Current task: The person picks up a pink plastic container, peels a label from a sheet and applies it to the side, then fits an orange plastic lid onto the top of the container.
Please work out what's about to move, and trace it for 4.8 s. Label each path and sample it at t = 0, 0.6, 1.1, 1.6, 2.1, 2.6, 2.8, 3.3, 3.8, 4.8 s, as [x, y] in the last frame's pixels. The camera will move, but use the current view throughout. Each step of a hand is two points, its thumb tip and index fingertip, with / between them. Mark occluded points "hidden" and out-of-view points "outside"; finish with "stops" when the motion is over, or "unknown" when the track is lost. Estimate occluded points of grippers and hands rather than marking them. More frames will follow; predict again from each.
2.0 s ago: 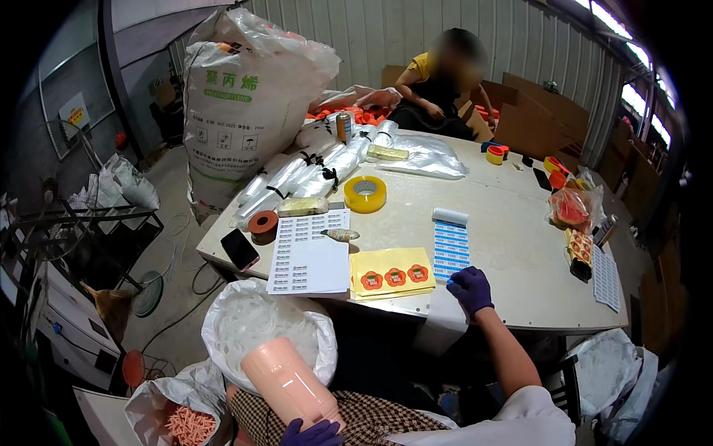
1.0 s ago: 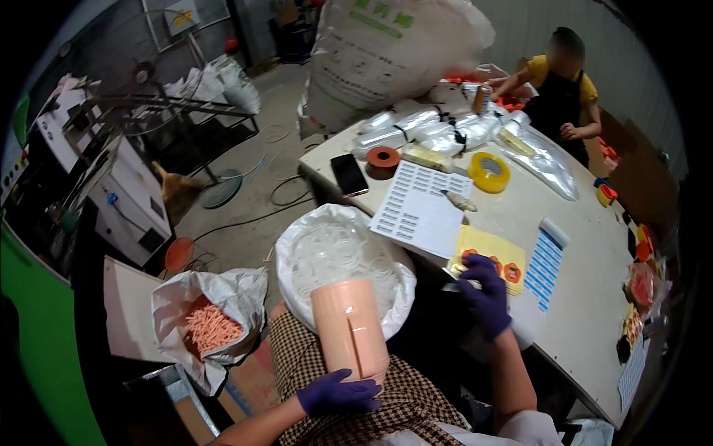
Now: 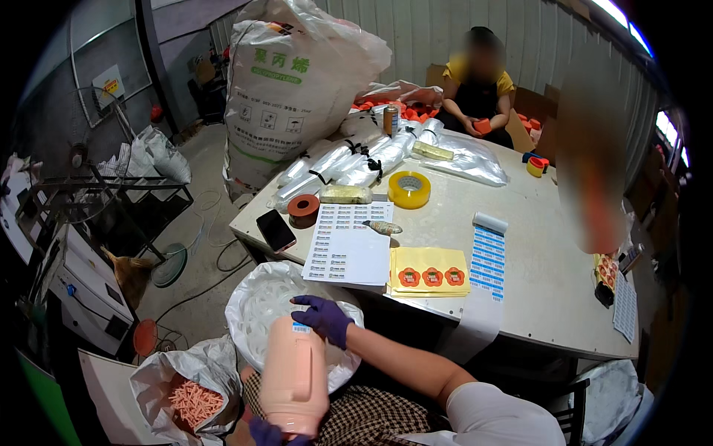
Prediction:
pink plastic jug: [295, 376] [300, 352] [301, 385] [323, 393] [326, 396] [332, 395] [337, 394] [345, 389] [334, 391] [361, 386]
orange flower-shaped sticker: [410, 278] [410, 278] [410, 269] [408, 268] [411, 269] [422, 269] [370, 375] [336, 398] [350, 393] hidden
small knife with wrapped handle: [383, 227] [383, 227] [383, 227] [383, 227] [383, 227] [383, 227] [383, 227] [383, 227] [383, 227] [378, 270]
left hand: [312, 442]/[308, 432] [273, 309]/[273, 298] [255, 334]/[266, 327] [281, 345]/[289, 339] [279, 344]/[292, 341] [290, 345]/[295, 337] [296, 344]/[299, 340] [307, 337]/[308, 336] [295, 354]/[292, 343] [356, 307]/[335, 278]
right hand: [292, 320]/[289, 307] [421, 306]/[423, 292] [410, 268]/[413, 261] [410, 267]/[414, 257] [411, 268]/[414, 259] [438, 265]/[432, 264] [374, 367]/[357, 341] [344, 396]/[328, 358] [370, 407]/[354, 384] [376, 274]/[372, 256]

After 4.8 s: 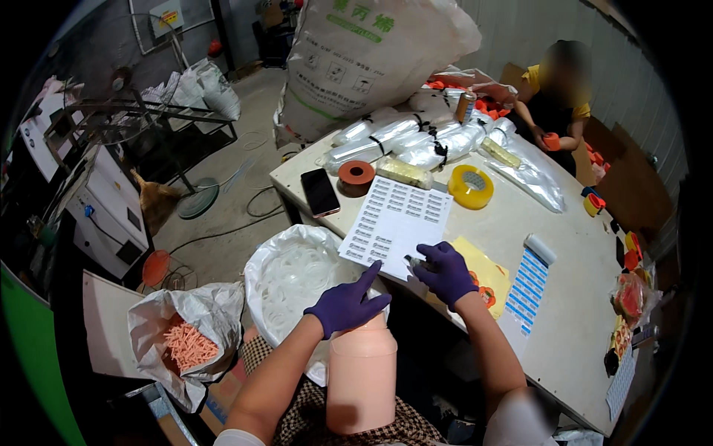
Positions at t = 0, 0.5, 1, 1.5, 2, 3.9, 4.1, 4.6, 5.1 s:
pink plastic jug: [362, 374] [364, 371] [365, 371] [345, 383] [344, 385] [615, 127] stops
small knife with wrapped handle: [420, 264] [397, 260] hidden hidden hidden [507, 293] stops
left hand: [388, 301]/[373, 261] [395, 303]/[378, 264] [392, 304]/[389, 282] [351, 320]/[356, 303] [360, 350]/[354, 301] [375, 381]/[384, 372] [376, 380]/[384, 369] [379, 377]/[385, 368] [379, 374]/[385, 366]
right hand: [417, 269]/[418, 248] [398, 256]/[398, 246] [414, 227]/[409, 225] [389, 377]/[370, 366] [382, 380]/[358, 367] [312, 404]/[301, 394] stops

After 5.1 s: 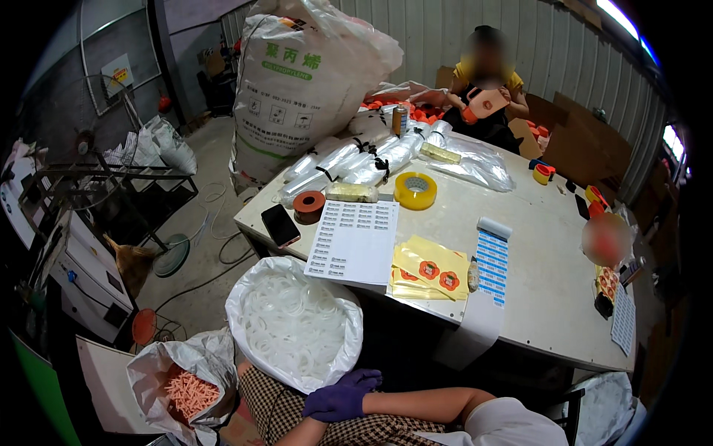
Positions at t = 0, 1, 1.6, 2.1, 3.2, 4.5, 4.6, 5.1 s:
left hand: [374, 381]/[377, 373] [370, 377]/[380, 370] [368, 379]/[375, 373] [366, 382]/[370, 375] [349, 391]/[365, 375] [357, 381]/[364, 374] stops

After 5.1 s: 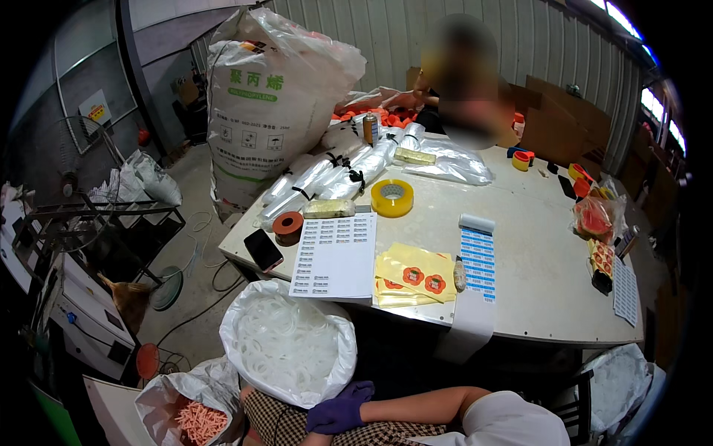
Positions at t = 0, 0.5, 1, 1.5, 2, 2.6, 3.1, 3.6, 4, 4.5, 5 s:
pink plastic jug: hidden hidden hidden hidden hidden hidden hidden hidden outside outside [274, 405]
left hand: [360, 395]/[368, 383] [360, 398]/[367, 383] [358, 397]/[363, 383] [352, 415]/[353, 403] outside outside outside outside [294, 436]/[270, 426] outside/[254, 433] [240, 443]/[255, 411]
right hand: [317, 431]/[310, 428] [318, 431]/[311, 428] [315, 431]/[307, 427] [320, 438]/[307, 435] [335, 435]/[330, 430] [334, 434]/[326, 432] [335, 430]/[329, 428] [337, 435]/[328, 433] [330, 442]/[323, 438] [326, 444]/[320, 440] [394, 391]/[380, 390]

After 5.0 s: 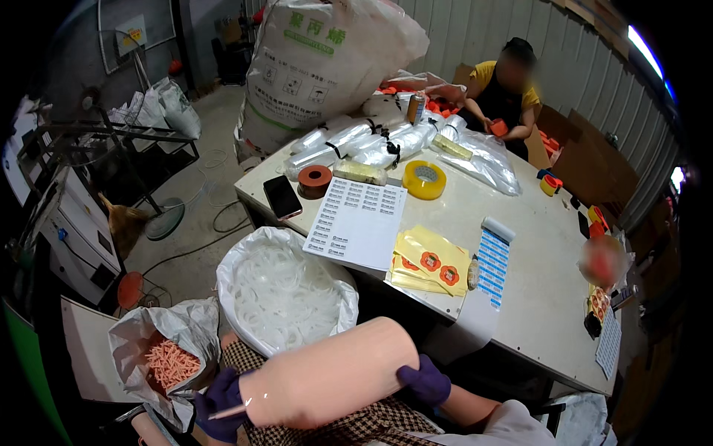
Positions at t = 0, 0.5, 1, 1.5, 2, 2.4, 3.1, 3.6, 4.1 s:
pink plastic jug: [323, 376] [194, 381] [148, 426] [161, 393] [159, 384] outside [247, 404] [277, 407] [347, 352]
left hand: [217, 400]/[238, 367] [160, 435]/[161, 403] [261, 415]/[225, 404] [187, 391]/[161, 384] [184, 395]/[150, 385] [245, 415]/[212, 398] [267, 423]/[226, 390] [265, 415]/[238, 387] [320, 412]/[336, 398]
right hand: [392, 372]/[374, 369] [275, 402]/[262, 391] [266, 427]/[237, 423] [208, 409]/[185, 397] [309, 305]/[307, 303] [289, 315]/[294, 311] [236, 405]/[232, 407] [254, 410]/[248, 409] [488, 304]/[496, 293]

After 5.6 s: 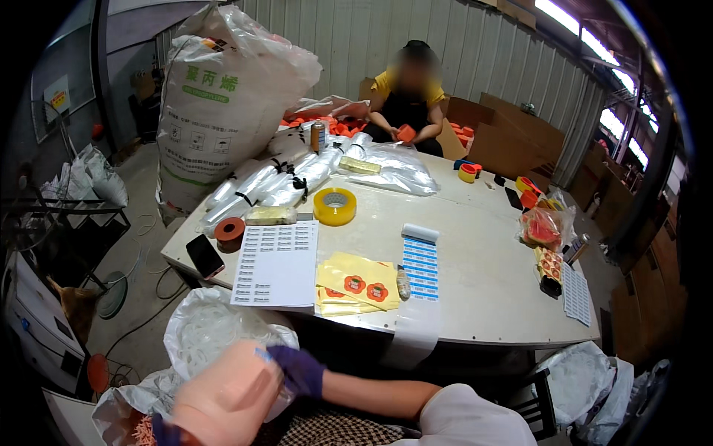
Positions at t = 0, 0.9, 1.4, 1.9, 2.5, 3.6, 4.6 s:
pink plastic jug: [226, 399] [272, 414] [274, 413] [276, 415] [275, 416] [284, 408] [284, 408]
orange flower-shaped sticker: [354, 284] [361, 282] [366, 278] [362, 275] [361, 279] hidden [361, 355]
yellow sticker backing sheet: [359, 279] [352, 271] [357, 264] [352, 261] [351, 261] [363, 270] [364, 279]
small blue label: [263, 353] [322, 430] [324, 429] [325, 428] [322, 428] [327, 420] hidden
left hand: outside/[200, 442] [219, 376]/[225, 369] [219, 372]/[228, 367] [221, 372]/[230, 369] [218, 375]/[227, 370] [345, 287]/[352, 265] [250, 311]/[245, 292]
right hand: [270, 350]/[260, 353] [360, 278]/[365, 272] [365, 280]/[371, 272] [367, 275]/[370, 270] [365, 280]/[369, 271] [370, 294]/[369, 289] [362, 349]/[361, 312]

